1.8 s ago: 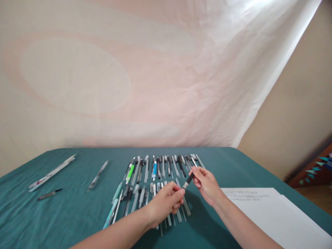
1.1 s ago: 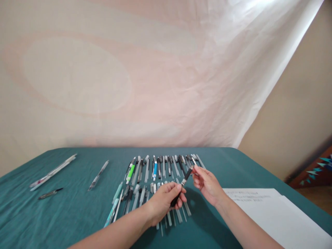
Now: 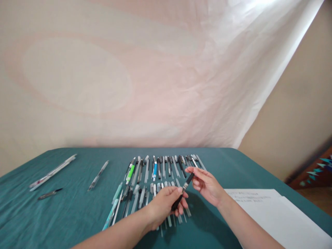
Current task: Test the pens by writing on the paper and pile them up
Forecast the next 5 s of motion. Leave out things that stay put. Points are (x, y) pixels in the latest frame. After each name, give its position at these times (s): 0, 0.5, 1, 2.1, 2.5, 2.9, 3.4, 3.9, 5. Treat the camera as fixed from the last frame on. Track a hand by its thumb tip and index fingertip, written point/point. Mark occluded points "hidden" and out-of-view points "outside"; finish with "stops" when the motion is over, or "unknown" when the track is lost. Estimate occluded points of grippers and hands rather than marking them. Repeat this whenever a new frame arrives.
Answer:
black pen: (183, 191) (181, 190) (181, 190) (178, 192) (172, 189) (172, 190) (173, 190) (173, 191) (167, 188)
left hand: (182, 186)/(188, 197) (182, 185)/(186, 195) (182, 185)/(186, 195) (180, 183)/(183, 193) (175, 178)/(178, 187) (175, 179)/(178, 188) (176, 179)/(178, 188) (176, 179)/(179, 189) (178, 182)/(173, 188)
right hand: (194, 170)/(189, 169) (194, 170)/(189, 168) (192, 172)/(189, 171) (194, 170)/(190, 169) (185, 187)/(184, 184) (185, 187)/(185, 186) (188, 187)/(188, 189) (189, 186)/(189, 187) (180, 188)/(179, 191)

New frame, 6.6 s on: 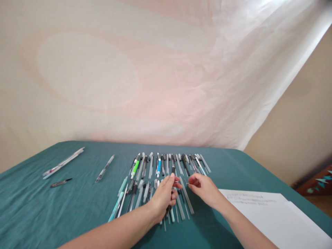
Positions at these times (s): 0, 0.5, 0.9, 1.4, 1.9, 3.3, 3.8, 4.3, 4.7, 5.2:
black pen: (172, 187) (173, 192) (180, 197) (182, 200) (178, 198) (198, 199) stops
thin ink refill: hidden hidden hidden (207, 172) (192, 197) (192, 201) (192, 201) (192, 201) (192, 201) hidden
clear gray pen: (105, 169) (105, 169) (105, 169) (105, 169) (105, 169) (105, 169) (105, 169) (100, 169) (96, 170) (172, 191)
left hand: (176, 175)/(179, 180) (177, 177)/(180, 184) (185, 183)/(188, 195) (189, 187)/(191, 200) (185, 183)/(188, 192) (174, 170)/(173, 167) (171, 170)/(172, 167) (119, 163)/(116, 158) (109, 159)/(105, 162) (171, 175)/(175, 176)
right hand: (189, 185)/(189, 184) (189, 183)/(190, 186) (191, 176)/(187, 175) (212, 162)/(211, 163) (190, 178)/(189, 178) (196, 192)/(200, 198) (192, 188)/(198, 199) (196, 192)/(201, 201) (206, 197)/(206, 205) (209, 193)/(207, 201)

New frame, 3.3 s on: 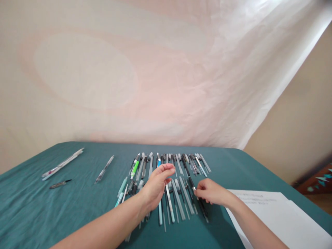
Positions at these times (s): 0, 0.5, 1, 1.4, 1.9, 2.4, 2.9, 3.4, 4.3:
clear gray pen: (105, 169) (105, 169) (100, 170) (96, 171) (173, 192) (201, 215) (196, 209) (197, 212) (195, 210)
left hand: (174, 170)/(173, 167) (171, 171)/(172, 167) (119, 163)/(116, 158) (109, 160)/(106, 162) (171, 175)/(175, 176) (197, 199)/(203, 200) (195, 201)/(198, 209) (192, 203)/(193, 211) (190, 201)/(195, 210)
right hand: (197, 192)/(200, 198) (193, 188)/(199, 199) (197, 192)/(201, 201) (206, 197)/(206, 204) (210, 193)/(208, 201) (213, 197)/(210, 205) (197, 179)/(198, 187) (201, 179)/(202, 186) (201, 178)/(199, 181)

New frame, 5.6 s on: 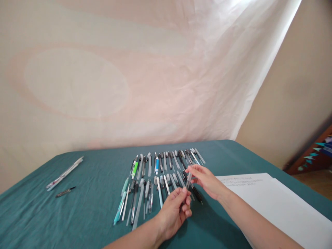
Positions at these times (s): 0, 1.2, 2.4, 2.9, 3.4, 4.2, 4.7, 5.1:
right hand: (191, 168)/(188, 171) (191, 167)/(191, 171) (191, 172)/(192, 173) (198, 165)/(193, 167) (194, 169)/(191, 171) (193, 175)/(195, 175) (194, 175)/(193, 175) (190, 176)/(189, 179)

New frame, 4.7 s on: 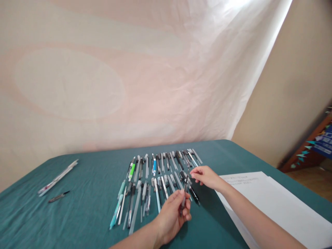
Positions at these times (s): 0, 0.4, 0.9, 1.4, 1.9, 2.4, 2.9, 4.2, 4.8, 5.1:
clear gray pen: (183, 199) (184, 199) (185, 198) (186, 197) (190, 184) (197, 184) (195, 184) (195, 184) (195, 184) hidden
thin black ink refill: (186, 184) (186, 187) (198, 188) hidden hidden hidden hidden hidden hidden hidden
slim white pen: (58, 176) (58, 176) (58, 176) (58, 176) (58, 176) (58, 176) (58, 176) hidden (177, 186) (195, 200)
small translucent pen cap: hidden hidden hidden hidden hidden hidden hidden hidden (184, 170) (196, 178)
left hand: (183, 189)/(189, 197) (184, 190)/(189, 197) (186, 192)/(190, 198) (185, 192)/(191, 194) (188, 194)/(196, 200) (193, 200)/(197, 203) (141, 161)/(143, 158) unknown
right hand: (191, 175)/(190, 176) (187, 177)/(186, 180) (192, 175)/(194, 179) (191, 176)/(192, 180) (192, 171)/(190, 175) (192, 175)/(191, 169) (192, 177)/(192, 171) (202, 179)/(202, 176) (218, 183)/(213, 182) (200, 168)/(200, 174)

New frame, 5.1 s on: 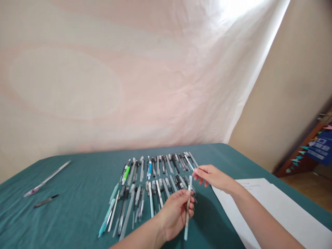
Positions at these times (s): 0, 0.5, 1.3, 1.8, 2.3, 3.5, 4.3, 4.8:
slim white pen: (188, 207) (179, 211) (176, 218) (178, 219) (179, 219) (176, 209) (176, 208) (176, 206)
small translucent pen cap: (190, 183) (183, 184) (182, 183) (192, 177) (191, 177) hidden hidden hidden
left hand: (190, 192)/(191, 194) (183, 188)/(186, 193) (181, 188)/(184, 192) (181, 192)/(189, 194) (182, 192)/(189, 193) (180, 189)/(182, 200) (179, 188)/(184, 198) (178, 188)/(182, 197)
right hand: (195, 172)/(195, 179) (182, 178)/(184, 185) (181, 175)/(181, 183) (190, 175)/(190, 174) (191, 175)/(189, 175) (182, 178)/(182, 182) (182, 179)/(177, 183) (181, 179)/(177, 182)

